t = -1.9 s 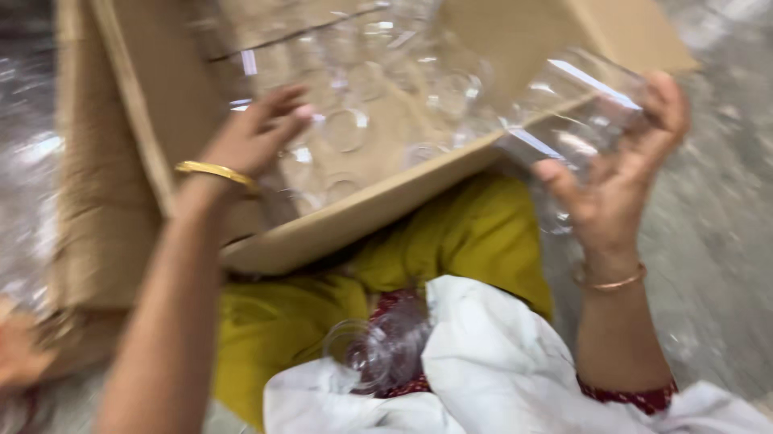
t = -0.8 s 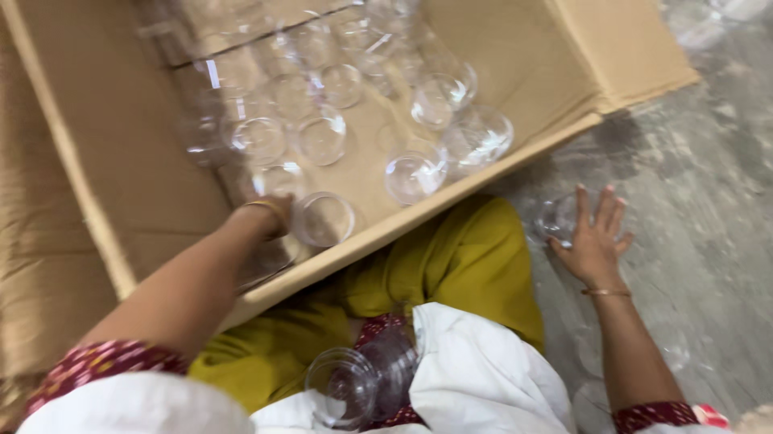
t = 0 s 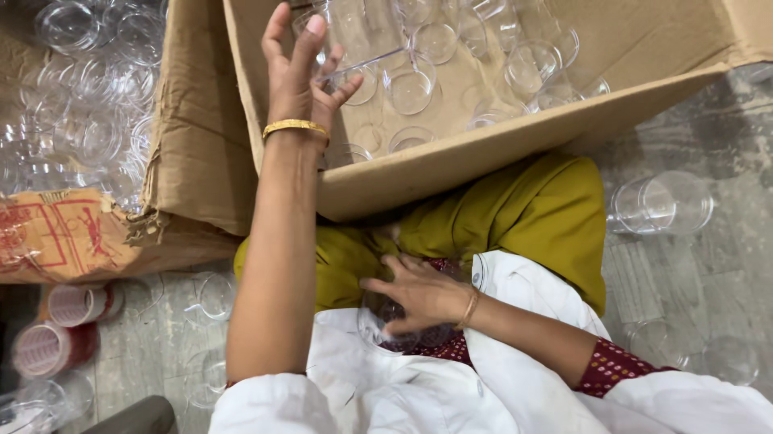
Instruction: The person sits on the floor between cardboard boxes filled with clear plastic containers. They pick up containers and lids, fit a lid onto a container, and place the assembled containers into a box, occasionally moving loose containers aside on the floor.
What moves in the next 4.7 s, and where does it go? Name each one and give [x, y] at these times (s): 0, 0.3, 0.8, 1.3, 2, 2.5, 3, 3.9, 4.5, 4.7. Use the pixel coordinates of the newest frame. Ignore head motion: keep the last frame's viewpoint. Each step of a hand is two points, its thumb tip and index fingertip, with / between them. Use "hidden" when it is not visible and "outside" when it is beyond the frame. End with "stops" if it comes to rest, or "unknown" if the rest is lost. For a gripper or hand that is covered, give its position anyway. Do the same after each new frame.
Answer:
clear plastic container: [350, 36] [336, 47] [376, 77] [352, 81] [352, 97] [350, 99] [349, 101] [686, 197] [716, 190] [716, 190]
clear round plastic lid: [393, 323] [409, 319] outside [384, 80] [369, 86] [368, 88] [364, 92] [705, 193] [729, 187] [729, 187]
left hand: [315, 25]/[290, 10] [278, 43]/[288, 17] [381, 65]/[346, 33] [299, 45]/[316, 30] [326, 61]/[330, 41] [330, 63]/[336, 44] [334, 65]/[339, 40] [347, 106]/[348, 84] [383, 120]/[385, 103] [457, 139]/[460, 110]
right hand: [388, 331]/[366, 279] [400, 298]/[393, 290] outside [382, 121]/[401, 73] [370, 145]/[372, 36] [371, 145]/[374, 40] [370, 149]/[369, 49] [652, 218]/[716, 178] [663, 205]/[735, 167] [622, 198]/[640, 180]

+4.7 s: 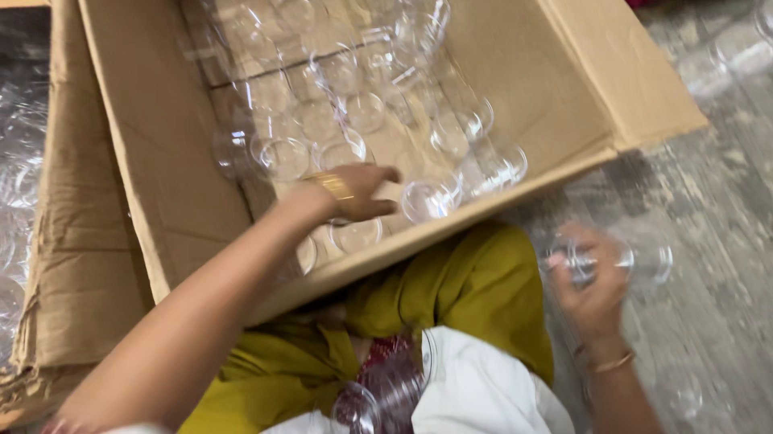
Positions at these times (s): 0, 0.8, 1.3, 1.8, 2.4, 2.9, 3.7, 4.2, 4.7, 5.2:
clear plastic container: hidden [364, 195] [275, 153] [248, 158] [270, 188] [276, 202] [271, 214] [270, 214] [288, 223] [665, 256]
clear round plastic lid: hidden hidden [420, 307] [504, 236] [287, 195] [292, 214] [285, 224] [277, 225] [309, 226] [688, 258]
left hand: [394, 210]/[395, 178] [346, 193]/[364, 174] [246, 145]/[248, 130] [207, 153]/[237, 136] [236, 163]/[271, 135] [257, 164]/[267, 140] [269, 171]/[285, 147] [267, 172]/[282, 151] [255, 175]/[280, 148] [256, 196]/[267, 179]
right hand: [554, 258]/[567, 239] [394, 387]/[370, 388] [473, 348]/[448, 298] [542, 261]/[562, 193] [329, 200]/[309, 136] [326, 243]/[311, 127] [324, 253]/[299, 148] [323, 256]/[297, 151] [306, 256]/[279, 135] [623, 253]/[689, 224]

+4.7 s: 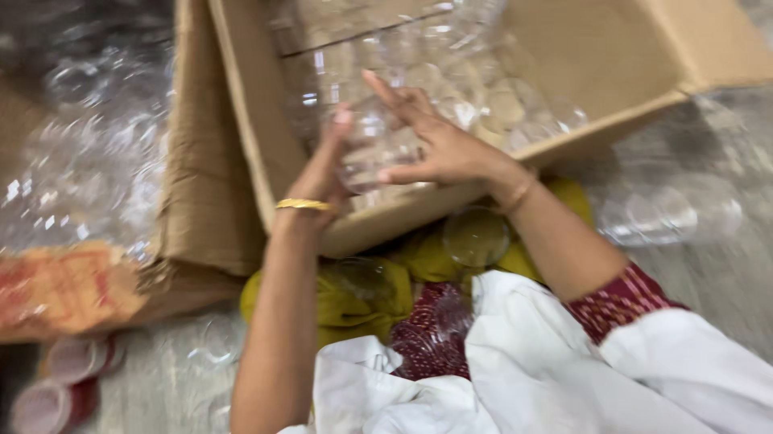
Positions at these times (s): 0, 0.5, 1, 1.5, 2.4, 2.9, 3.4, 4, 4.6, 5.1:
clear plastic container: [372, 147] [733, 208] [712, 201] hidden hidden [726, 197] stops
clear round plastic lid: [399, 139] [758, 205] [732, 197] hidden hidden [727, 198] stops
clear plastic container: hidden [543, 129] [543, 129] [543, 129] [452, 59] [354, 79] [359, 86] [400, 136] [412, 125] [420, 130]
clear round plastic lid: [476, 236] [476, 236] [476, 236] [476, 236] [476, 236] [476, 236] [505, 200] [433, 128] [448, 96] [449, 103]
left hand: [339, 114]/[352, 101] [333, 139]/[340, 128] [336, 140]/[345, 131] [383, 136]/[372, 120] [429, 140]/[386, 58] [324, 96]/[321, 21] [299, 70]/[334, 31] [371, 90]/[404, 105] [421, 159]/[392, 98] [426, 163]/[405, 70]
right hand: [377, 190]/[363, 77] [683, 215]/[760, 183] [671, 218]/[731, 185] [537, 100]/[525, 64] [449, 42]/[441, 53] [498, 143]/[498, 140] [530, 163]/[519, 145] [445, 159]/[443, 90] [449, 140]/[441, 48] [455, 158]/[434, 45]

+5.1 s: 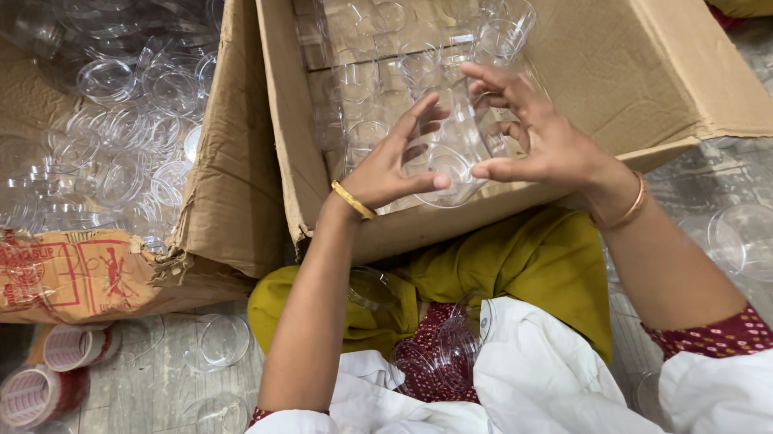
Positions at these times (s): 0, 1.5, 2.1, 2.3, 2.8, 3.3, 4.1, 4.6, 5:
clear lidded plastic container: [668, 252] [668, 252] [668, 252] [668, 252] [668, 252] [668, 252] [645, 258] [681, 228] [722, 193]
clear lidded plastic container: [634, 253] [634, 253] [634, 253] [634, 253] [634, 253] [634, 253] [617, 262] [652, 236] [686, 201]
clear plastic container: [703, 247] [703, 247] [703, 247] [703, 247] [703, 247] [703, 247] [683, 254] [721, 220] [767, 185]
clear plastic container: [739, 241] [739, 241] [739, 241] [739, 241] [739, 241] [739, 241] [728, 250] [769, 214] outside
clear plastic container: [444, 151] [448, 146] [442, 154] [444, 143] outside outside outside outside outside
clear round plastic lid: [479, 127] [467, 144] [462, 148] [465, 133] outside outside outside outside outside
left hand: [447, 183]/[433, 93] [454, 188]/[444, 92] [456, 183]/[441, 105] [447, 161]/[438, 86] [403, 191]/[397, 158] [399, 194]/[395, 163] [389, 197]/[385, 168] [376, 204]/[371, 179] [370, 210]/[361, 185]
right hand: [477, 180]/[466, 72] [475, 202]/[439, 102] [471, 200]/[435, 104] [457, 186]/[441, 86] [748, 246]/outside [732, 249]/outside [590, 270]/[646, 281] [617, 238]/[682, 256] [656, 196]/[730, 223]

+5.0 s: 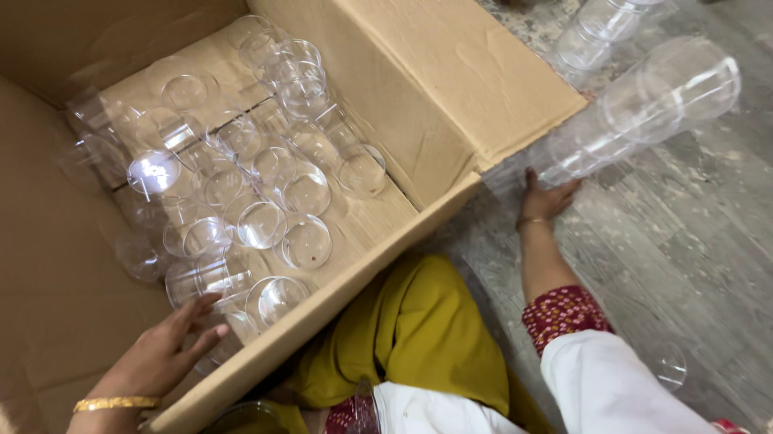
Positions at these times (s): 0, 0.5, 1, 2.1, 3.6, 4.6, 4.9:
clear lidded plastic container: [570, 149] [595, 87] hidden hidden hidden hidden hidden
clear plastic container: [600, 131] [622, 59] hidden hidden hidden hidden hidden
clear plastic container: [639, 108] [658, 24] hidden hidden hidden hidden hidden
clear plastic container: [686, 84] outside hidden hidden hidden hidden hidden
clear plastic container: [205, 281] [205, 281] [205, 281] [177, 269] [111, 309] [166, 299] [172, 293]
clear round plastic lid: outside outside outside outside [124, 327] [138, 345] [144, 331]
left hand: [227, 328]/[215, 296] [232, 338]/[222, 303] [249, 327]/[240, 290] [127, 246]/[129, 231] [32, 326]/[90, 252] [126, 285]/[177, 247] [127, 287]/[183, 248]
right hand: [526, 164]/[593, 168] [553, 117]/[578, 110] [522, 91]/[522, 85] outside/[264, 408] [175, 343]/[139, 221] [205, 352]/[145, 257] [203, 349]/[153, 239]

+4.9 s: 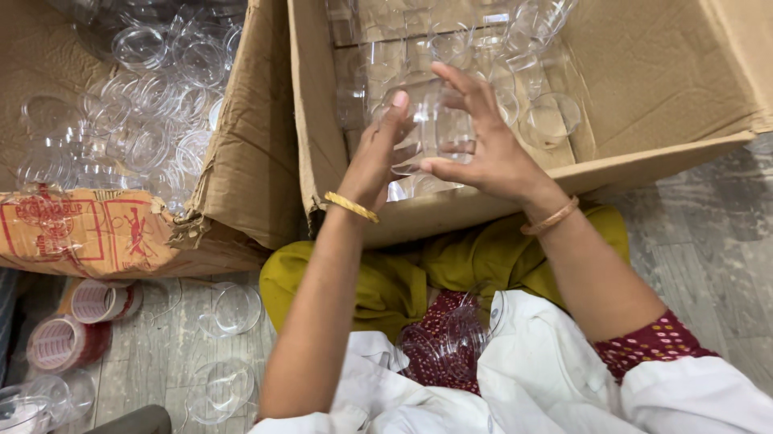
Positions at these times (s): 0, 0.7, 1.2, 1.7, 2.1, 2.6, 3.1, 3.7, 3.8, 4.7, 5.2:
clear plastic container: [417, 124] [675, 237] [673, 231] stops
clear round plastic lid: [444, 121] [683, 233] [690, 230] [690, 230] [690, 230] [690, 230] [690, 230] [690, 230] [690, 230] [690, 230] hidden
clear plastic container: hidden [433, 130] [446, 78] [401, 33] [390, 96] [402, 109] [403, 118] [407, 123] [405, 125] [768, 234] [696, 221]
clear round plastic lid: hidden hidden hidden [446, 348] [508, 269] [459, 85] [449, 113] [434, 121] [432, 123] outside [712, 218]
left hand: [394, 102]/[405, 107] [408, 161]/[413, 155] [464, 94]/[435, 81] [355, 44]/[358, 30] [349, 68]/[362, 45] [365, 65]/[403, 69] [378, 73]/[411, 64] [394, 76]/[402, 65] [394, 77]/[402, 64] [373, 97]/[373, 83] [379, 114]/[384, 106]
right hand: [426, 173]/[440, 72] [644, 236]/[706, 215] [451, 296]/[445, 257] [457, 335]/[424, 281] [507, 246]/[480, 213] [443, 123]/[462, 51] [444, 141]/[459, 82] [426, 162]/[442, 63] [425, 166]/[437, 69] [739, 239]/outside [670, 226]/[719, 204]

